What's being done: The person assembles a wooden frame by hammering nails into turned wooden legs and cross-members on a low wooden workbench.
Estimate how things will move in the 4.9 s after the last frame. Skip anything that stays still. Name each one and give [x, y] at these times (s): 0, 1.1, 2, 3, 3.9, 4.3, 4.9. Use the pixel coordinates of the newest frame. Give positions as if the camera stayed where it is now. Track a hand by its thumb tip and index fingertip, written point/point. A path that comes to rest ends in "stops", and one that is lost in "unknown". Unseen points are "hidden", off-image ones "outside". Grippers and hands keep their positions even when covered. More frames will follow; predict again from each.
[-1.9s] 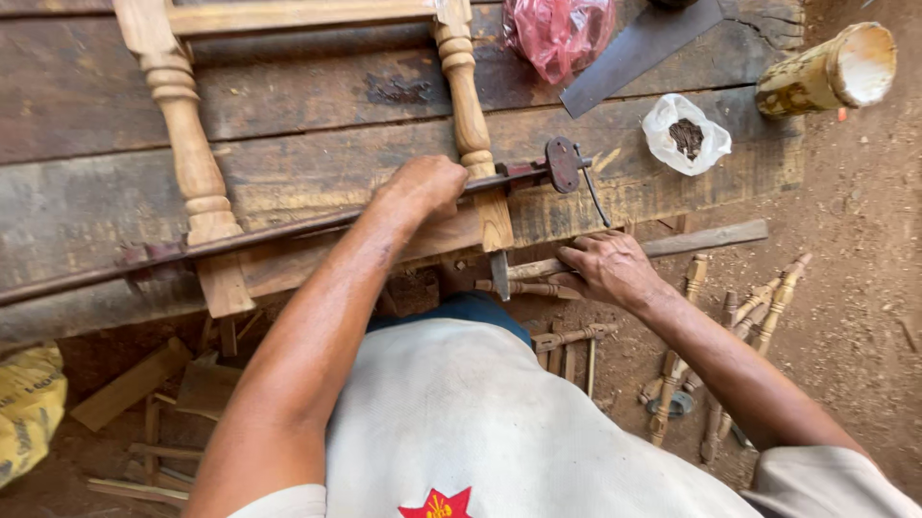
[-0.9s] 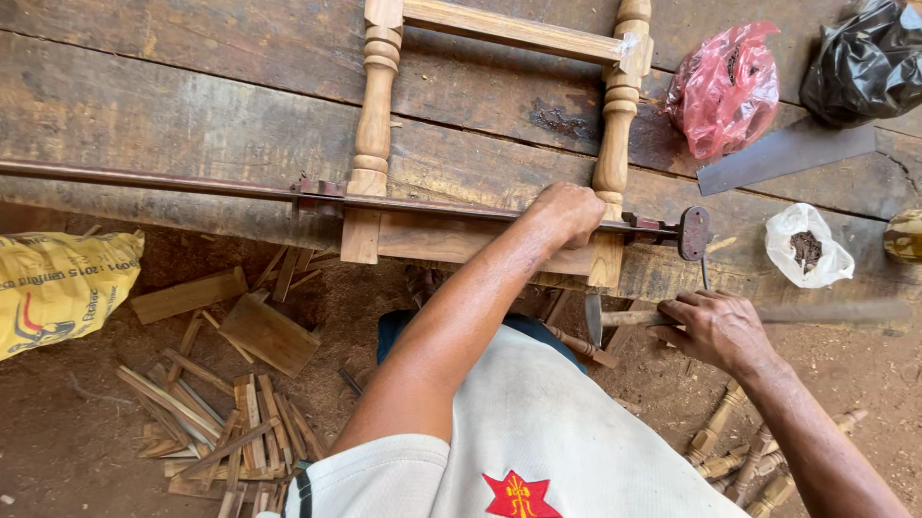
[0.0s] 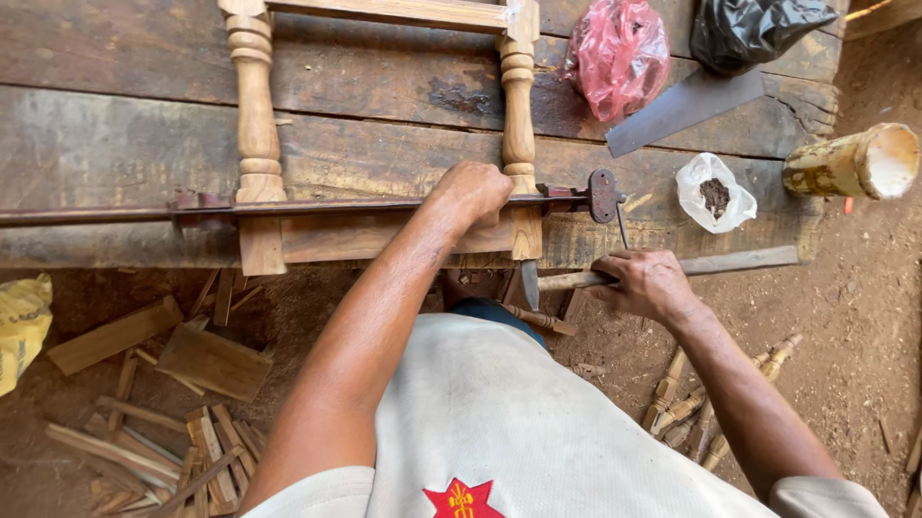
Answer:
hammer with wooden handle: [627, 273] [417, 243] [383, 262] [492, 273] [650, 143] [642, 130] [609, 125]
long metal bar clamp: [324, 207] [290, 194] [290, 194] [290, 194] [255, 185] [254, 177] [282, 197]
wooden frame with turned legs: [389, 122] [365, 111] [364, 123] [383, 112] stops
left hand: [476, 209]/[485, 207] [241, 244]/[212, 228] [241, 253]/[206, 232] [286, 256]/[233, 244] [490, 193]/[469, 181] [495, 189]/[480, 175] [473, 200]/[482, 179]
right hand: [590, 291]/[597, 269] [390, 275]/[361, 254] [377, 282]/[350, 255] [481, 298]/[484, 272] [633, 156]/[620, 133] [628, 141]/[615, 120] [607, 149]/[604, 121]

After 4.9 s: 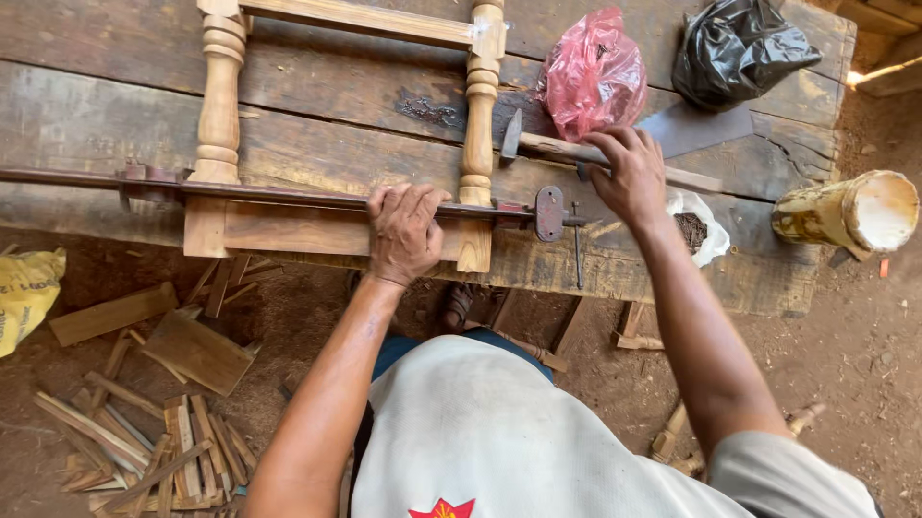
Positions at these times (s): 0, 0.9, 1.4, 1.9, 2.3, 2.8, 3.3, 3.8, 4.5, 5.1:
long metal bar clamp: [274, 196] [224, 175] [230, 177] [257, 164] [272, 163] [265, 191] [273, 174] [249, 181] [267, 176] [260, 163]
left hand: [435, 212]/[444, 193] [582, 213]/[576, 194] [571, 207]/[575, 188] [609, 209]/[590, 201] [603, 216]/[603, 209] [590, 219]/[590, 202] [604, 215]/[597, 202] [592, 212]/[589, 197] [615, 197]/[608, 190] [598, 205]/[597, 188]
right hand: [581, 176]/[577, 148] [612, 239]/[609, 230] [588, 125]/[596, 135] [588, 216]/[604, 198] [595, 236]/[600, 218] [581, 286]/[588, 272] [602, 274]/[609, 291] [582, 269]/[588, 271] [642, 206]/[635, 178] [604, 124]/[617, 127]

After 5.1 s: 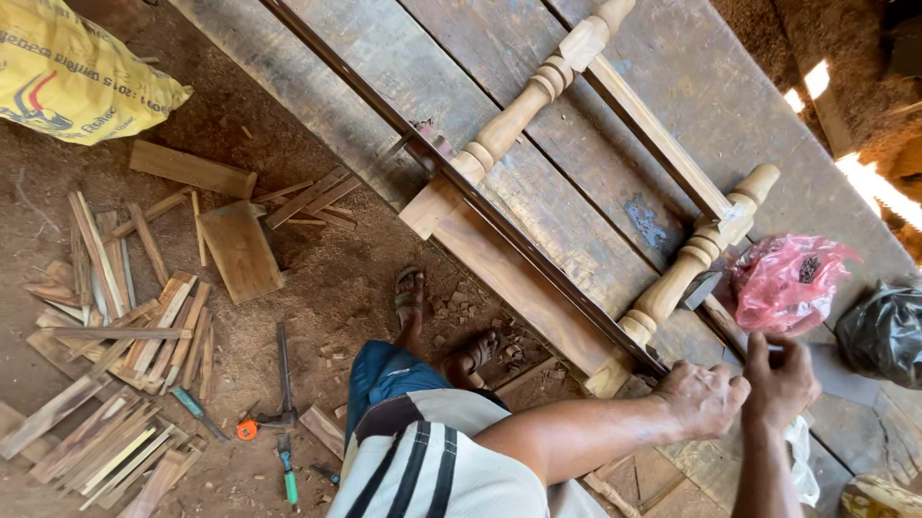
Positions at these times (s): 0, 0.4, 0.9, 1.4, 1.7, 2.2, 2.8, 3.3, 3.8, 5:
hammer with wooden handle: [735, 334] [735, 334] [735, 334] [735, 334] [735, 334] [735, 334] [735, 334] [735, 334] [773, 363] [585, 358]
long metal bar clamp: [439, 161] [425, 224] [456, 249] [453, 246] [468, 208] stops
small nail: hidden hidden hidden hidden hidden [800, 486] outside [826, 489] [673, 448] [481, 225]
left hand: [728, 402]/[731, 385] [719, 410]/[726, 390] [725, 437]/[732, 427] [754, 455]/[766, 450] [738, 462]/[753, 465] [749, 470]/[765, 475] outside [816, 479]/[818, 477] [671, 457]/[661, 448] [478, 229]/[478, 222]
right hand: [769, 336]/[775, 344] [746, 316]/[801, 301] [796, 404]/[806, 399] [789, 486]/[794, 480] [778, 475]/[780, 477] [810, 491]/[809, 486] outside [838, 511]/[837, 503] [797, 400]/[809, 370] [565, 401]/[587, 366]

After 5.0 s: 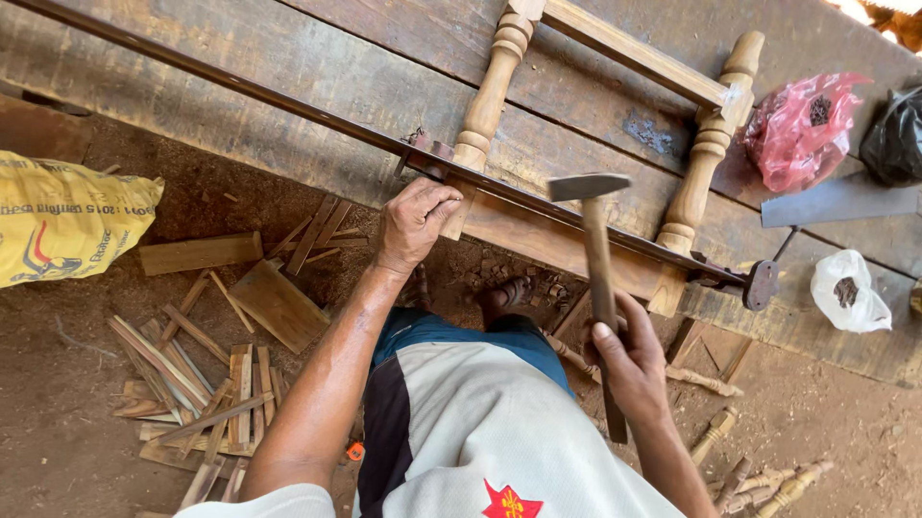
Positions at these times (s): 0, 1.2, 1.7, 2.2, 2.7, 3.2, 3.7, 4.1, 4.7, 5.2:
hammer with wooden handle: [601, 281] [536, 265] [531, 270] [540, 268] [542, 272] [533, 265] [557, 256] [556, 257] [526, 264] [523, 266]
left hand: [460, 203]/[457, 195] [462, 205]/[456, 198] [460, 204]/[455, 196] [460, 203]/[456, 198] [460, 206]/[458, 200] [454, 206]/[452, 197] [441, 222]/[433, 191] [437, 223]/[433, 192] stops
right hand: [597, 328]/[606, 288] [558, 312]/[553, 272] [560, 314]/[544, 275] [562, 314]/[559, 278] [558, 313]/[555, 278] [560, 317]/[550, 279] [576, 312]/[577, 277] [574, 308]/[571, 273] [555, 312]/[539, 268] [547, 315]/[537, 278]

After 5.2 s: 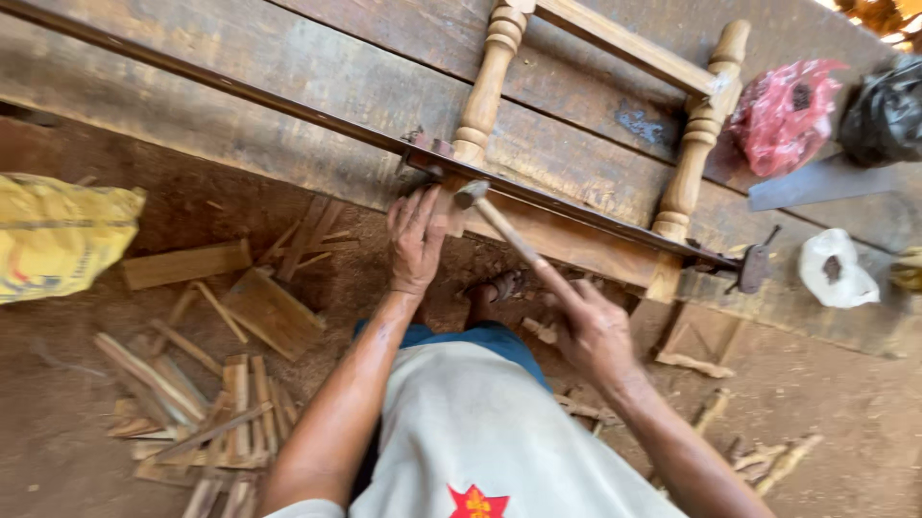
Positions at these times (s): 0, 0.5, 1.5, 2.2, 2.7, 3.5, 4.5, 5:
hammer with wooden handle: [530, 256] [531, 247] [602, 325] [803, 318] [741, 278] stops
small nail: hidden hidden hidden hidden hidden [827, 274] [674, 309] [648, 255]
left hand: [439, 216]/[431, 184] [438, 213]/[432, 181] [459, 200]/[425, 180] [491, 238]/[471, 209] [585, 250]/[564, 234] [609, 257]/[596, 241] [670, 301]/[666, 297] [646, 257]/[645, 249]
right hand: [554, 303]/[544, 268] [560, 297]/[548, 257] [604, 348]/[622, 332] [797, 341]/[812, 339] [829, 267]/[829, 267] [829, 279]/[831, 267] [686, 312]/[681, 306] [740, 298]/[758, 297]

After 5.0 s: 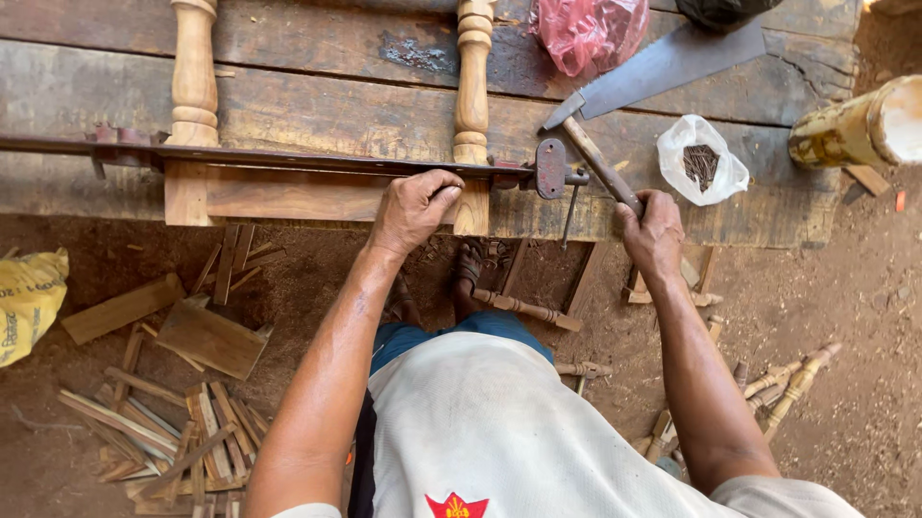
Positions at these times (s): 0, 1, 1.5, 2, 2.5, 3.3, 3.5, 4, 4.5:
hammer with wooden handle: [617, 184] [539, 252] [525, 254] [534, 252] [543, 264] [511, 261] [537, 261] [535, 280] [505, 264]
left hand: [458, 188]/[460, 181] [458, 191]/[457, 186] [458, 194]/[457, 188] [457, 194]/[455, 190] [455, 191]/[453, 187] [427, 185]/[434, 189] stops
right hand: [622, 204]/[643, 196] [545, 300]/[553, 262] [545, 298]/[548, 267] [545, 300]/[544, 268] [542, 304]/[554, 281] [528, 301]/[531, 277] [533, 307]/[539, 279] [530, 311]/[544, 298] [516, 305]/[517, 273]

